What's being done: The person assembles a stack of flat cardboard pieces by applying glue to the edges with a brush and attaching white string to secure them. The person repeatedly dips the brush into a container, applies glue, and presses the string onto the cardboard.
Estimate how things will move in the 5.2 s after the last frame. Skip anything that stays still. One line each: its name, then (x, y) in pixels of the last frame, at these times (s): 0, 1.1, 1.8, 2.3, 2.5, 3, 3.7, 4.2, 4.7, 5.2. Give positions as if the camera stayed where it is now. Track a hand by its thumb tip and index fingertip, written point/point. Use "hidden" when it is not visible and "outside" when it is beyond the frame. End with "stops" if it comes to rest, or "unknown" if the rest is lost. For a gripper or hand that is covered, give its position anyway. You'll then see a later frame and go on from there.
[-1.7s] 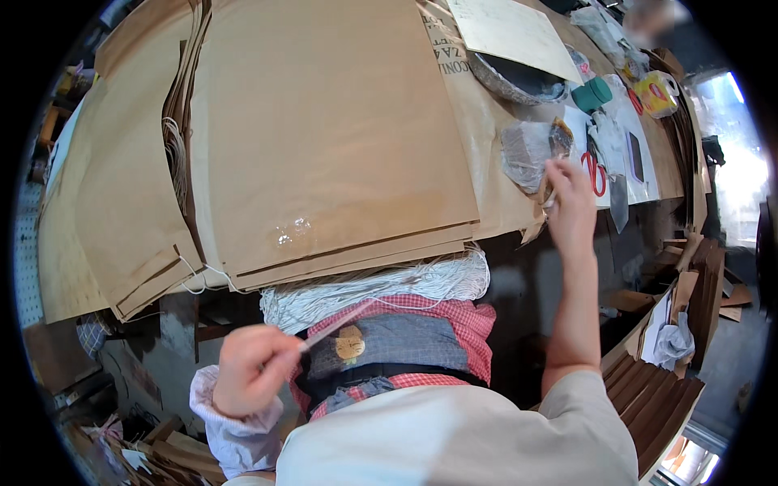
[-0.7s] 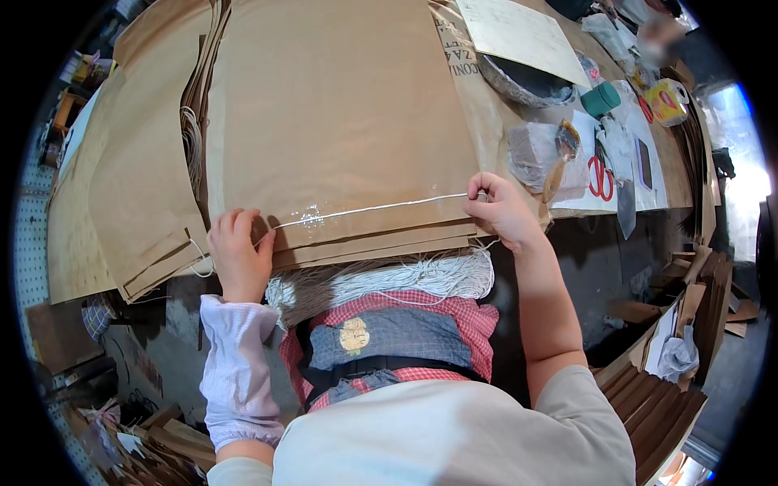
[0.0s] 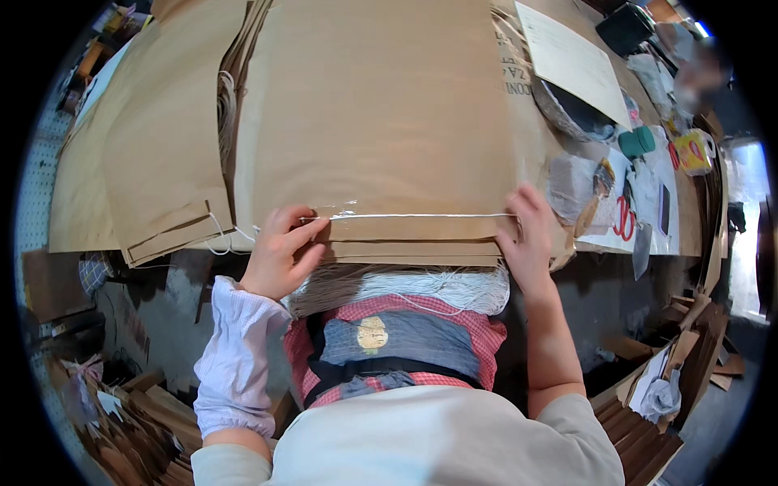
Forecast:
wooden-handled glue brush: (594, 198) (594, 198) (594, 198) (594, 198) (594, 198) (596, 195) (368, 198) (480, 196) (614, 187) (604, 198)
flat brown cardboard piece: (383, 115) (387, 88) (211, 97) (168, 127) stops
flat brown cardboard piece: hidden hidden (406, 63) (406, 63) (366, 114) (377, 119) (381, 106) stops
white string: (413, 215) (507, 215) (358, 210) (240, 230) (233, 232) stops
white string: hidden hidden hidden hidden hidden hidden hidden (355, 262) (364, 265) (337, 326)
left hand: (316, 251)/(322, 222) (309, 227)/(278, 191) (150, 248)/(158, 256) (154, 228)/(148, 226) (342, 255)/(344, 243) (325, 234)/(329, 210) (314, 299)/(314, 289) (296, 255)/(298, 242) (296, 252)/(295, 247) (244, 312)/(241, 313)
right hand: (501, 219)/(505, 207) (496, 211)/(518, 193) (365, 190)/(364, 163) (309, 247)/(294, 226) (478, 235)/(473, 225) (590, 239)/(587, 201) (378, 186)/(378, 193) (473, 178)/(482, 187) (617, 191)/(616, 180) (428, 333)/(418, 326)

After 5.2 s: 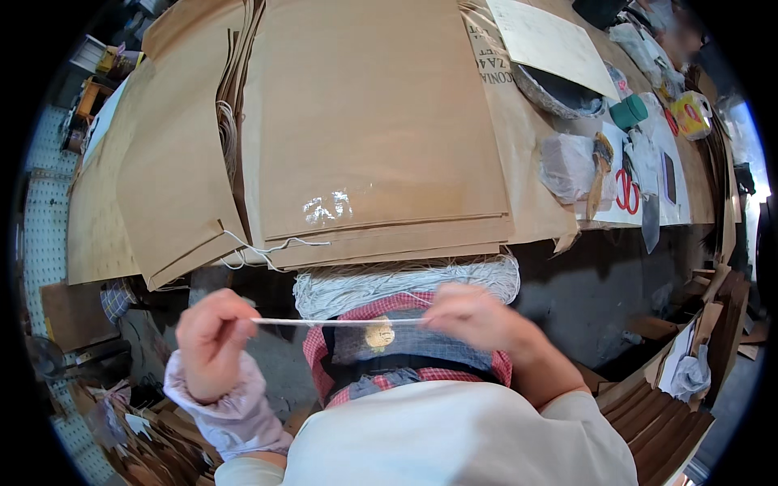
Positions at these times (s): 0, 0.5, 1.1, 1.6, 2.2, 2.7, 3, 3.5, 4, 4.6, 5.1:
wooden-handled glue brush: (599, 173) (599, 173) (599, 173) (599, 173) (599, 173) (599, 173) (599, 173) (599, 173) (599, 173) (615, 122) (595, 97)
flat brown cardboard piece: (374, 115) (374, 115) (367, 109) (361, 107) (357, 104) (372, 90) (351, 74) (165, 152) (167, 169) stops
white string: (340, 322) (375, 201) (395, 199) (237, 228) (257, 219) (241, 226) (514, 198) (285, 215) (244, 244) stops
left hand: (253, 315)/(251, 316) (256, 216)/(255, 216) (295, 232)/(306, 209) (297, 210)/(289, 211) (363, 239)/(342, 185) (289, 215)/(278, 193) (281, 220)/(271, 215) (137, 277)/(145, 283) (206, 254)/(197, 252) (343, 240)/(328, 218) (347, 298)/(350, 288)
right hand: (433, 324)/(422, 318) (497, 191)/(499, 187) (482, 201)/(492, 189) (460, 182)/(471, 183) (373, 229)/(377, 180) (478, 188)/(499, 165) (522, 201)/(518, 168) (296, 215)/(289, 190) (480, 228)/(470, 214) (618, 123)/(624, 127) (598, 78)/(604, 96)

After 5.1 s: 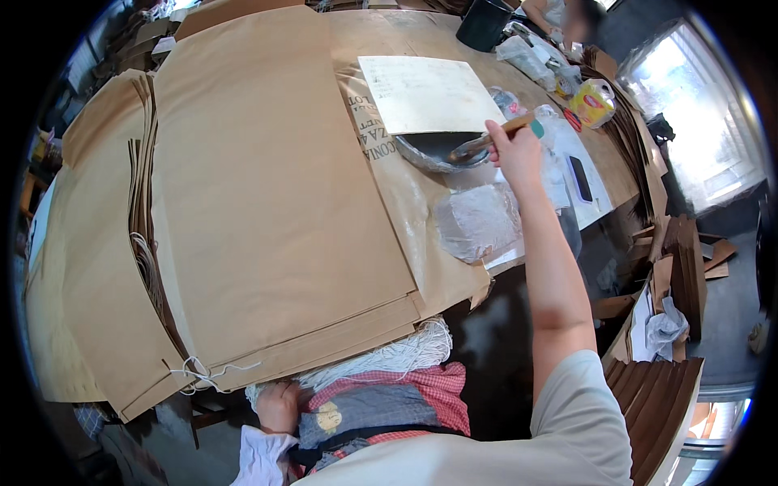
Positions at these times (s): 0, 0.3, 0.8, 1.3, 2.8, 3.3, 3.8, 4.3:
wooden-handled glue brush: (489, 140) (495, 122) (267, 339) (268, 322) (475, 233) stops
flat brown cardboard piece: (267, 188) (267, 188) (267, 188) (267, 188) (267, 188) (275, 210) (268, 202) (272, 193)
white string: hidden hidden (274, 384) (279, 375) (307, 300) (321, 299) (187, 366) (194, 363)
left hand: (296, 392)/(296, 383) (290, 412)/(293, 403) (241, 396)/(239, 387) (248, 378)/(244, 367) (222, 329)/(219, 327) (233, 346)/(234, 331) (231, 327)/(223, 326) (262, 342)/(213, 313)
right hand: (488, 121)/(497, 136) (497, 101)/(511, 116) (263, 347)/(255, 334) (259, 324)/(265, 319) (396, 273)/(398, 269) (398, 276)/(402, 266) (377, 266)/(381, 261) (370, 286)/(390, 243)

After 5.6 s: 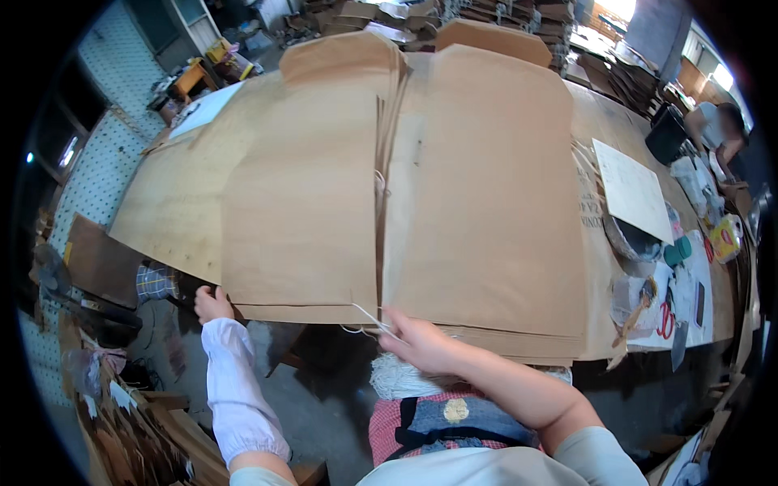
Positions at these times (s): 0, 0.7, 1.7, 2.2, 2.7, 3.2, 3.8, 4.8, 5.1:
wooden-handled glue brush: (637, 310) (663, 284) (631, 288) (489, 309) (556, 311) (651, 291) (640, 305) stops
flat brown cardboard piece: (492, 194) (492, 194) (492, 194) (492, 194) (492, 194) (492, 194) (492, 194) (496, 228) (486, 220)
white string: hidden hidden (449, 376) (461, 357) (467, 362) (475, 366) (490, 379) (499, 313) (354, 315)
left hand: (209, 289)/(204, 291) (380, 290)/(368, 260) (427, 384)/(429, 381) (416, 352)/(419, 342) (415, 350)/(418, 341) (414, 342)/(412, 340) (362, 357)/(357, 360) (422, 330)/(435, 311) (419, 302)/(411, 297)
right hand: (386, 340)/(380, 317) (658, 282)/(662, 278) (643, 283)/(642, 281) (480, 318)/(479, 306) (551, 307)/(554, 308) (649, 302)/(649, 291) (566, 383)/(562, 379) (557, 323)/(559, 315) (551, 309)/(556, 299)

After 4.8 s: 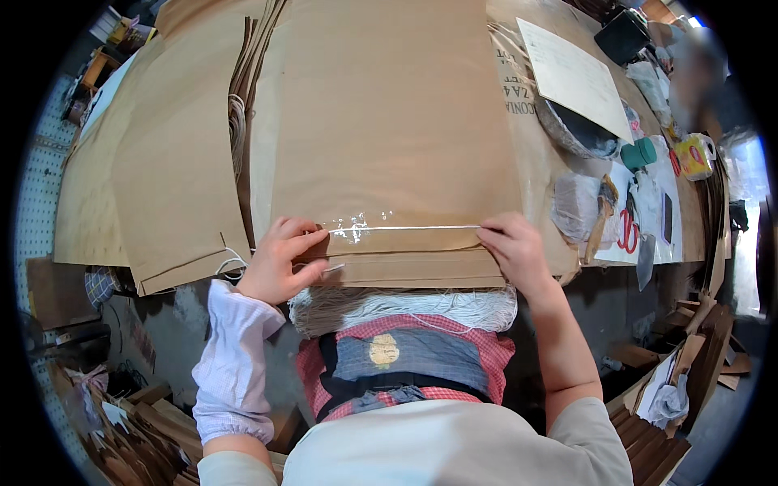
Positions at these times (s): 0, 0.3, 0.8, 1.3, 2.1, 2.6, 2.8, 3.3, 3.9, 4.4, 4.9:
wooden-handled glue brush: (601, 216) (601, 216) (601, 216) (601, 216) (601, 216) (601, 210) (603, 218) (408, 249) (505, 224) (609, 214) (606, 212)
flat brown cardboard piece: (389, 122) (382, 115) (396, 107) (394, 96) (178, 151) (179, 158) stops
white string: (401, 227) (234, 258) (527, 257) (400, 251) (258, 246) (243, 261) (243, 261) (243, 261) (243, 261) (243, 261) hidden
white string: hidden hidden hidden hidden hidden hidden hidden hidden (386, 296) (403, 315) (411, 286)
left hand: (312, 259)/(322, 234) (308, 226)/(299, 222) (327, 249)/(291, 205) (284, 234)/(262, 214) (122, 267)/(126, 270) (246, 289)/(234, 276) (357, 318)/(351, 315) (324, 319)/(322, 316) (318, 286)/(322, 274) (319, 316)/(318, 319) (266, 283)/(262, 282)
right hand: (488, 234)/(488, 223) (481, 216)/(487, 203) (464, 238)/(494, 201) (530, 228)/(532, 202) (252, 234)/(252, 213) (594, 251)/(589, 223) (607, 247)/(603, 224) (412, 235)/(413, 235) (498, 208)/(507, 217) (601, 225)/(603, 205) (526, 270)/(519, 259)

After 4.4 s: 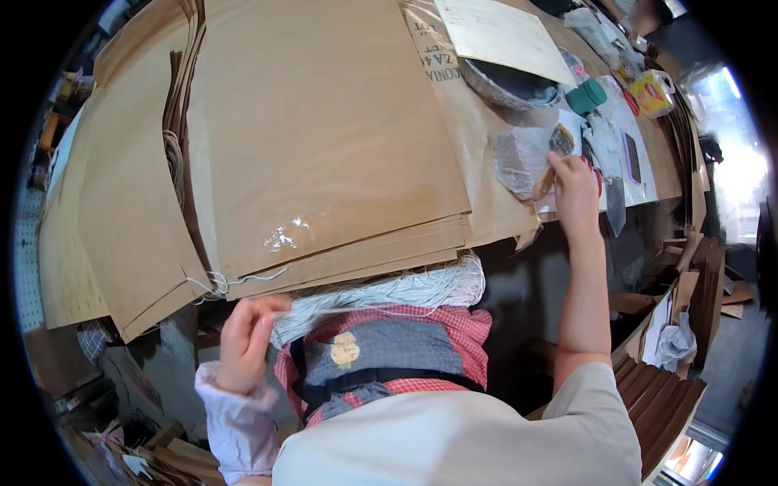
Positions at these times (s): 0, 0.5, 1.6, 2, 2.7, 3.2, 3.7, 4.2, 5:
wooden-handled glue brush: (554, 160) (548, 159) (548, 159) (548, 159) (548, 159) (548, 159) (548, 159) (548, 159) (565, 84)
flat brown cardboard piece: (322, 128) (322, 128) (322, 128) (309, 119) (311, 117) (292, 92) (150, 168) (136, 197) (119, 167)
white string: (353, 309) (343, 280) (361, 214) (349, 217) (455, 216) (438, 193) (288, 256) (188, 299) (188, 299)
left hand: (270, 324)/(270, 328) (211, 302)/(207, 302) (264, 267)/(274, 243) (276, 269)/(277, 244) (338, 263)/(295, 212) (249, 253)/(220, 233) (130, 319)/(134, 327) (128, 302)/(121, 302) (228, 250)/(207, 224)
right hand: (551, 175)/(548, 154) (471, 237)/(460, 228) (452, 208)/(472, 206) (439, 202)/(442, 193) (364, 239)/(368, 190) (461, 191)/(466, 168) (309, 223)/(301, 196) (302, 341)/(292, 316) (554, 81)/(561, 91)

